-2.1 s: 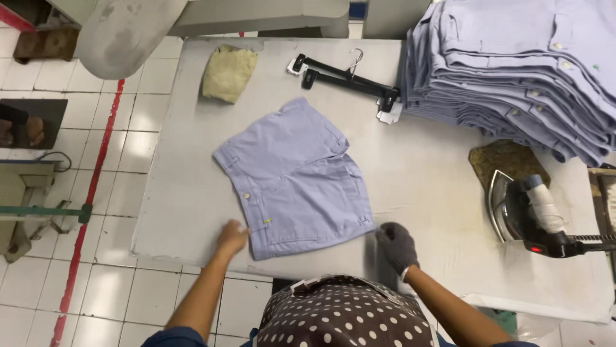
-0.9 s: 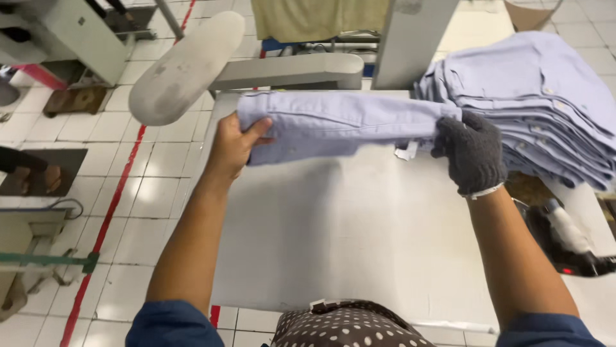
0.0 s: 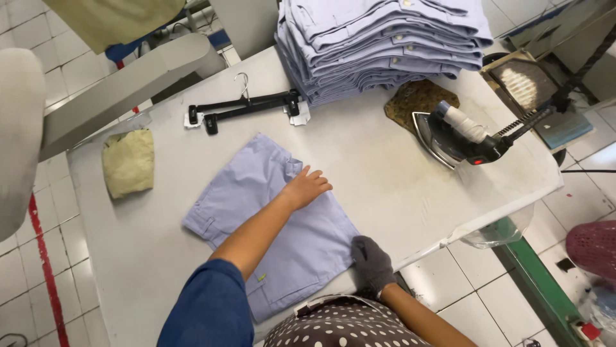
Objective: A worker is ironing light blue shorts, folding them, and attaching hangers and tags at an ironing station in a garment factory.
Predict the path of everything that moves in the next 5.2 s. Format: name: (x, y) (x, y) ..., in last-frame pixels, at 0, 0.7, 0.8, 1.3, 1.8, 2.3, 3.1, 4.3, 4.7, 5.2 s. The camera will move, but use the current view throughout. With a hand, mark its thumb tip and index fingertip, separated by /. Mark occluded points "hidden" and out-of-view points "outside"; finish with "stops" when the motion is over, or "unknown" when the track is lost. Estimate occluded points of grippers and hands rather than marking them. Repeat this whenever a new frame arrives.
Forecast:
black steam iron: (457, 138) (457, 138) (457, 138) (457, 138) (457, 138) (457, 138) (333, 219) (321, 190) (349, 220) (348, 229)
left hand: (312, 194)/(332, 192) (304, 204)/(303, 183) (301, 200)/(293, 186) (302, 175)/(304, 174) (321, 179)/(314, 175) (360, 230)/(342, 209) (332, 185)/(340, 185) (372, 273)/(357, 248) (394, 279)/(394, 270) (250, 285)/(249, 291)
right hand: (355, 255)/(355, 248) (311, 183)/(324, 184) (310, 179)/(319, 181) (328, 196)/(340, 182) (360, 250)/(362, 237) (421, 178)/(422, 168) (296, 238)/(302, 230) (297, 219)/(305, 210) (339, 258)/(341, 253) (341, 266)/(340, 264)

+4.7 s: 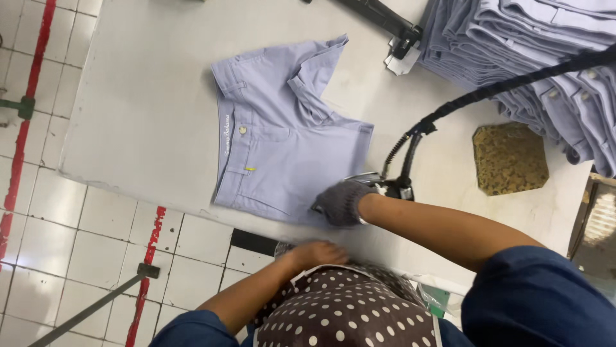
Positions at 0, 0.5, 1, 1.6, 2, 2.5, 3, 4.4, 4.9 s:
light blue shorts: (287, 140) (287, 140) (287, 140) (287, 140) (287, 140) (287, 140) (291, 145) (281, 190) (281, 191)
black steam iron: (358, 198) (352, 203) (409, 219) (392, 224) (341, 203) (416, 233) (482, 227) stops
left hand: (347, 269)/(353, 263) (227, 171)/(221, 175) (227, 177)/(222, 175) (270, 185)/(259, 169) (236, 171)/(228, 185) (234, 171)/(228, 184) (252, 197)/(247, 192) (238, 135)/(238, 131) (311, 127)/(308, 114)
right hand: (323, 219)/(326, 216) (318, 227)/(317, 223) (383, 240)/(383, 229) (372, 245)/(376, 225) (314, 219)/(321, 208) (388, 248)/(393, 235) (353, 145)/(370, 113) (354, 163)/(360, 156) (329, 220)/(326, 201)

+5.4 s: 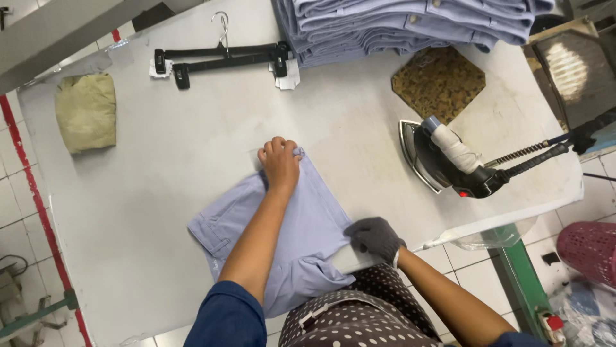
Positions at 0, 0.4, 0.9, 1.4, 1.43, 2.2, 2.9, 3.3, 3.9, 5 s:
black steam iron: (448, 161) (448, 161) (448, 161) (447, 163) (448, 161) (329, 224) (352, 206) (300, 196) (277, 182) (281, 232)
left hand: (299, 164)/(295, 155) (320, 278)/(319, 246) (300, 204)/(299, 182) (371, 239)/(354, 215) (370, 243)/(353, 219) (347, 268)/(346, 263) (321, 274)/(318, 283) (208, 216)/(211, 227) (210, 217)/(214, 220) (227, 248)/(234, 261)
right hand: (354, 243)/(347, 236) (338, 237)/(345, 231) (311, 250)/(308, 223) (410, 163)/(404, 136) (414, 161)/(417, 133) (325, 275)/(310, 258) (352, 254)/(343, 235) (276, 216)/(286, 194) (248, 207)/(257, 188) (257, 271)/(263, 254)

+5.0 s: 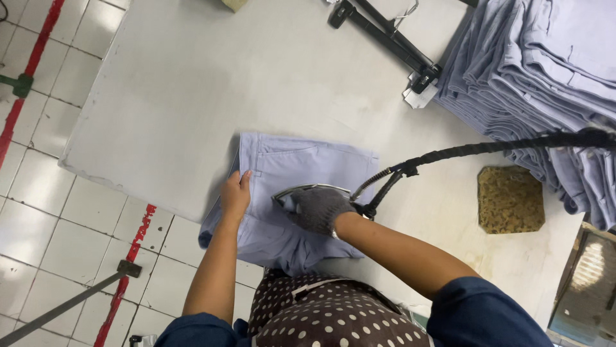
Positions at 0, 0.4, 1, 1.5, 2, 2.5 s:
light blue shorts: (289, 198) (288, 202) (227, 311) (134, 332) (239, 279) (282, 221)
black steam iron: (320, 205) (436, 235) (443, 239) stops
left hand: (250, 176)/(245, 190) (229, 251)/(219, 240) outside outside (174, 248)/(173, 240) (214, 144)/(197, 124)
right hand: (288, 222)/(297, 211) (412, 231)/(424, 219) (296, 277)/(305, 264) (249, 328)/(240, 308) (335, 289)/(339, 278) (361, 148)/(358, 148)

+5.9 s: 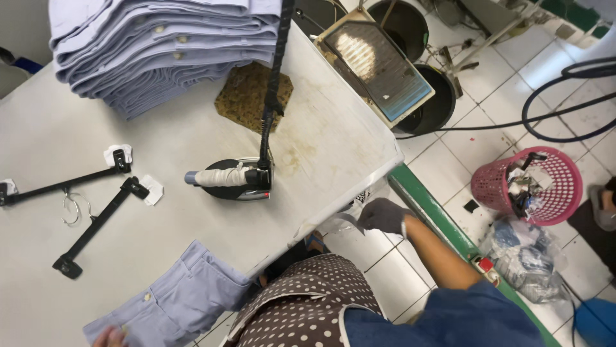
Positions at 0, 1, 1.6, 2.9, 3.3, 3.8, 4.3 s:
white printed paper tag: hidden (290, 243) (279, 239) outside outside (103, 319) (119, 330)
left hand: (115, 322)/(111, 316) (305, 270)/(309, 250) (294, 282)/(291, 253) outside outside (119, 329)/(102, 316) (125, 333)/(123, 319)
right hand: (363, 231)/(366, 236) (305, 262)/(307, 239) (287, 292)/(285, 267) outside outside (115, 316)/(116, 308) (123, 335)/(132, 321)

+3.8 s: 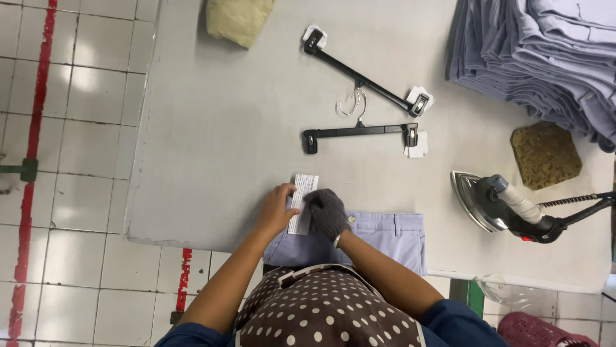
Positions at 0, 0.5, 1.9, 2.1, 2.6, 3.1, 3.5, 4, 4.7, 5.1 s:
light blue shorts: (346, 241) (348, 238) (351, 241) (359, 242) (359, 242) (359, 242) (359, 242) (359, 242) (351, 243) (346, 277)
black clip hanger: (360, 131) (360, 131) (357, 194) (359, 194) (350, 198) (351, 188) (354, 180) (354, 180) (351, 202) (354, 240)
white printed paper tag: (302, 202) (300, 220) (294, 223) (296, 221) (291, 216) (291, 216) (291, 216) (291, 216) (291, 216) (282, 223)
white folded paper tag: (417, 145) (417, 145) (417, 208) (420, 205) (415, 200) (411, 195) (396, 202) (390, 222) (390, 227) (414, 271)
left hand: (299, 218)/(295, 196) (301, 225)/(301, 211) (295, 207)/(291, 207) (292, 205)/(292, 192) (410, 213)/(408, 207) (406, 193)/(406, 189) (385, 225)/(387, 212) (401, 226)/(392, 218) (414, 213)/(415, 210) (367, 238)/(363, 241)
right hand: (312, 208)/(309, 201) (306, 228)/(309, 220) (300, 193)/(293, 193) (312, 199)/(310, 182) (425, 222)/(429, 224) (426, 202)/(425, 204) (411, 216)/(406, 197) (405, 230)/(405, 220) (412, 229)/(411, 221) (454, 308)/(440, 281)

